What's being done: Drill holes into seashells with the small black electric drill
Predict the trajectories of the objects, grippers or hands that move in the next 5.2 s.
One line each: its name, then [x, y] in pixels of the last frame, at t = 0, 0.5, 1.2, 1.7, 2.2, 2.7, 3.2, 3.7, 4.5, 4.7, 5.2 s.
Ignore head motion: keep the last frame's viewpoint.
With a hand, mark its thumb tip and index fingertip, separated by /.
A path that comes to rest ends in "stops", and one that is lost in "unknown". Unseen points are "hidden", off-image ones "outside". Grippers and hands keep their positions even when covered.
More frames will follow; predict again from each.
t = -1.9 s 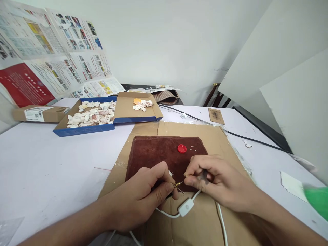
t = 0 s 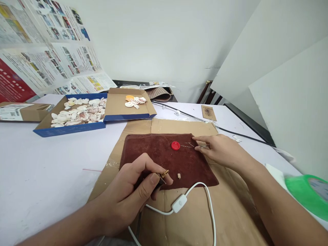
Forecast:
small black electric drill: [153, 181] [150, 178] [146, 176] [148, 175] [150, 176] [156, 178] [158, 183] [149, 176] hidden hidden hidden
small flat metal wrench: [201, 146] [197, 147] [198, 143] [198, 145] [198, 146] [193, 157] [180, 167] [177, 161] [179, 159] [181, 159] [183, 157]
thin metal locking pin: [162, 180] [159, 180] [133, 159] [136, 160] [141, 159] hidden hidden hidden [174, 189] stops
thin metal drill bit: [191, 144] [190, 143] [188, 142] [189, 145] [187, 150] [183, 158] [176, 173] [175, 166] hidden hidden hidden
left hand: [159, 171]/[163, 177] [153, 171]/[161, 176] [145, 158]/[153, 162] [146, 159]/[153, 164] [149, 160]/[154, 169] [161, 163]/[162, 174] [166, 171]/[176, 168] [167, 167]/[175, 166] [164, 179]/[178, 168] [164, 181]/[178, 165] [164, 178]/[176, 162]
right hand: [201, 145]/[192, 142] [196, 147]/[189, 148] [195, 144]/[193, 147] [194, 148]/[194, 149] [197, 151]/[195, 152] [184, 158]/[190, 166] [173, 171]/[193, 183] [172, 162]/[194, 181] [171, 160]/[190, 178] [172, 160]/[191, 176] [172, 161]/[192, 176]

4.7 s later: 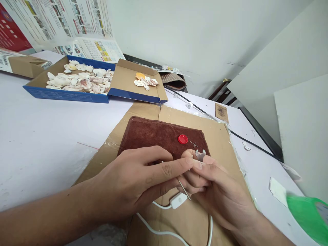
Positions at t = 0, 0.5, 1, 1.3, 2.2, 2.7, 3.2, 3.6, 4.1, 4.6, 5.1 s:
small black electric drill: hidden hidden hidden [161, 164] [151, 167] [161, 172] [166, 192] [167, 197] [169, 199] stops
small flat metal wrench: [200, 156] [203, 155] [202, 154] [219, 132] [205, 143] [215, 162] [227, 191] [226, 185] stops
thin metal locking pin: [184, 191] [183, 189] [184, 191] [172, 174] [146, 139] [159, 145] [162, 156] [164, 161] [164, 163] stops
short thin drill bit: [194, 146] [194, 146] [194, 146] [194, 146] [195, 146] [193, 160] [197, 168] stops
left hand: [173, 177]/[195, 163] [174, 174]/[193, 159] [177, 178]/[197, 166] [166, 151]/[180, 142] [159, 144]/[164, 151] [172, 147]/[178, 163] [179, 163]/[196, 179] [182, 168]/[201, 179] [181, 171]/[199, 179] [182, 175]/[206, 183] [183, 175]/[211, 181]
right hand: [190, 155]/[207, 179] [191, 158]/[208, 179] [193, 158]/[209, 176] [210, 135]/[215, 142] [194, 147]/[194, 144] [190, 163]/[191, 154] [192, 179]/[192, 164] [188, 176]/[194, 164] stops

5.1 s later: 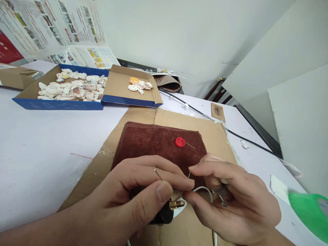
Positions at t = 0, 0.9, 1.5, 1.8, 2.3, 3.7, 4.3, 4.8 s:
small black electric drill: [162, 215] [163, 215] [152, 182] [153, 182] [154, 179] [163, 193] stops
small flat metal wrench: [222, 194] [220, 194] [211, 137] [207, 141] hidden [199, 164] [207, 141] [208, 138]
thin metal locking pin: [158, 174] [159, 175] [148, 151] [147, 152] [147, 152] [162, 165] [159, 163] [158, 165]
long thin drill bit: [191, 146] [191, 146] [191, 146] [191, 146] [194, 141] [190, 178] [191, 154] [191, 141]
short thin drill bit: [189, 175] [188, 176] hidden hidden hidden [202, 143] hidden hidden
left hand: [176, 184]/[204, 191] [176, 186]/[213, 185] [163, 154]/[168, 174] [162, 154]/[165, 176] [163, 153]/[164, 176] [173, 169]/[163, 199] [168, 168]/[170, 188] [166, 169]/[167, 194]
right hand: [185, 183]/[187, 172] [178, 189]/[185, 170] [198, 140]/[202, 139] [195, 143]/[194, 142] [196, 144]/[197, 149] [186, 176]/[190, 180] [197, 141]/[199, 143] [198, 144]/[197, 139]

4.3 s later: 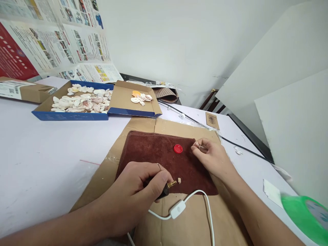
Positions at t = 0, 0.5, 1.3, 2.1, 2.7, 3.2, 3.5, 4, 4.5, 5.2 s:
small black electric drill: [162, 191] [162, 192] [161, 187] [163, 190] [160, 187] [159, 182] [158, 179] [159, 180] [159, 178] [159, 185]
small flat metal wrench: [202, 147] [203, 145] [209, 178] [203, 182] [196, 170] [198, 172] [189, 174] [186, 177] [195, 172] [195, 164]
brass chuck nut: [179, 180] [179, 180] [179, 180] [179, 180] [179, 180] [179, 180] [178, 179] [180, 178] [181, 176] [182, 170]
thin metal locking pin: [159, 167] [159, 168] [159, 165] [160, 168] [160, 166] [156, 159] [154, 157] [156, 159] [156, 157] [157, 160]
long thin drill bit: [187, 157] [187, 147] stops
short thin drill bit: hidden hidden [184, 179] [181, 181] [176, 180] [174, 171] [171, 167] [172, 169] [172, 168] [175, 173]
left hand: [167, 170]/[170, 189] [166, 171]/[167, 194] [168, 170]/[158, 194] [168, 172]/[170, 192] [166, 172]/[164, 192] [164, 164]/[166, 184] [161, 160]/[163, 180] [162, 162]/[161, 185] [162, 163]/[157, 185] [162, 167]/[160, 189]
right hand: [193, 148]/[194, 149] [194, 150]/[193, 146] [189, 170]/[193, 178] [184, 177]/[188, 187] [177, 188]/[177, 164] [183, 177]/[186, 185] [185, 177]/[177, 180] [190, 180]/[182, 183] [189, 183]/[194, 178] [183, 171]/[179, 168]

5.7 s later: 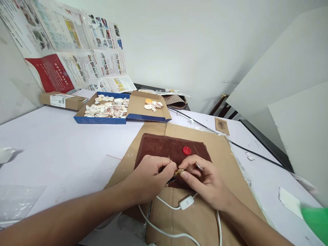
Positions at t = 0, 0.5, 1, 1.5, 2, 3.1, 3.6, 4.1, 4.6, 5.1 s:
small black electric drill: [170, 179] [170, 180] [170, 178] [168, 181] [169, 185] [174, 184] [172, 181] [168, 186] [169, 183] [168, 183]
small flat metal wrench: [199, 168] [197, 174] [200, 181] [193, 182] [206, 194] [200, 184] [187, 184] [184, 190] [193, 176] [186, 175]
brass chuck nut: [180, 172] [182, 172] [182, 176] [182, 178] hidden [181, 183] [178, 177] [178, 179] [178, 181] [184, 174]
thin metal locking pin: [170, 159] [171, 161] [172, 163] hidden hidden [174, 169] [172, 165] [171, 166] [171, 165] [171, 161]
left hand: [174, 166]/[165, 182] [175, 166]/[164, 181] [175, 168]/[162, 180] [179, 182]/[171, 189] [181, 185]/[172, 196] [177, 172]/[171, 184] [174, 168]/[168, 180] [173, 171]/[162, 183] [173, 169]/[166, 181] [179, 166]/[174, 180]
right hand: [180, 170]/[181, 174] [189, 180]/[181, 175] [183, 177]/[181, 177] [185, 174]/[190, 188] [185, 186]/[179, 185] [186, 183]/[184, 184] [185, 176]/[179, 183] [185, 182]/[178, 188] [182, 175]/[184, 179] [189, 173]/[189, 190]

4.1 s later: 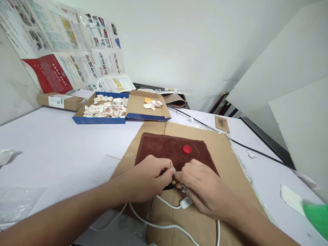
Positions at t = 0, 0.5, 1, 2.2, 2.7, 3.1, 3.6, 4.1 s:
small black electric drill: [168, 185] [169, 182] [168, 182] [171, 181] [170, 172] [173, 177] [166, 177] [165, 177]
small flat metal wrench: [184, 189] [192, 175] [185, 174] [183, 176] [205, 161] [216, 153] stops
brass chuck nut: [178, 178] [178, 180] [183, 173] [183, 175] [178, 166] [178, 168] [177, 171] [182, 156]
thin metal locking pin: [171, 165] [171, 164] [171, 160] [172, 159] [170, 154] [176, 164] hidden hidden
short thin drill bit: hidden hidden hidden hidden [182, 164] [182, 167] [181, 169] [186, 152]
left hand: [173, 170]/[162, 182] [173, 168]/[166, 180] [179, 165]/[174, 179] [178, 166]/[171, 180] [172, 156]/[172, 172] [173, 168]/[168, 180] [175, 175]/[171, 181] [187, 161]/[183, 161]
right hand: [185, 180]/[178, 186] [182, 174]/[184, 178] [189, 172]/[190, 189] [187, 176]/[186, 192] [212, 146]/[218, 154] [181, 165]/[177, 166] [221, 144]/[220, 148] [222, 145]/[212, 147]

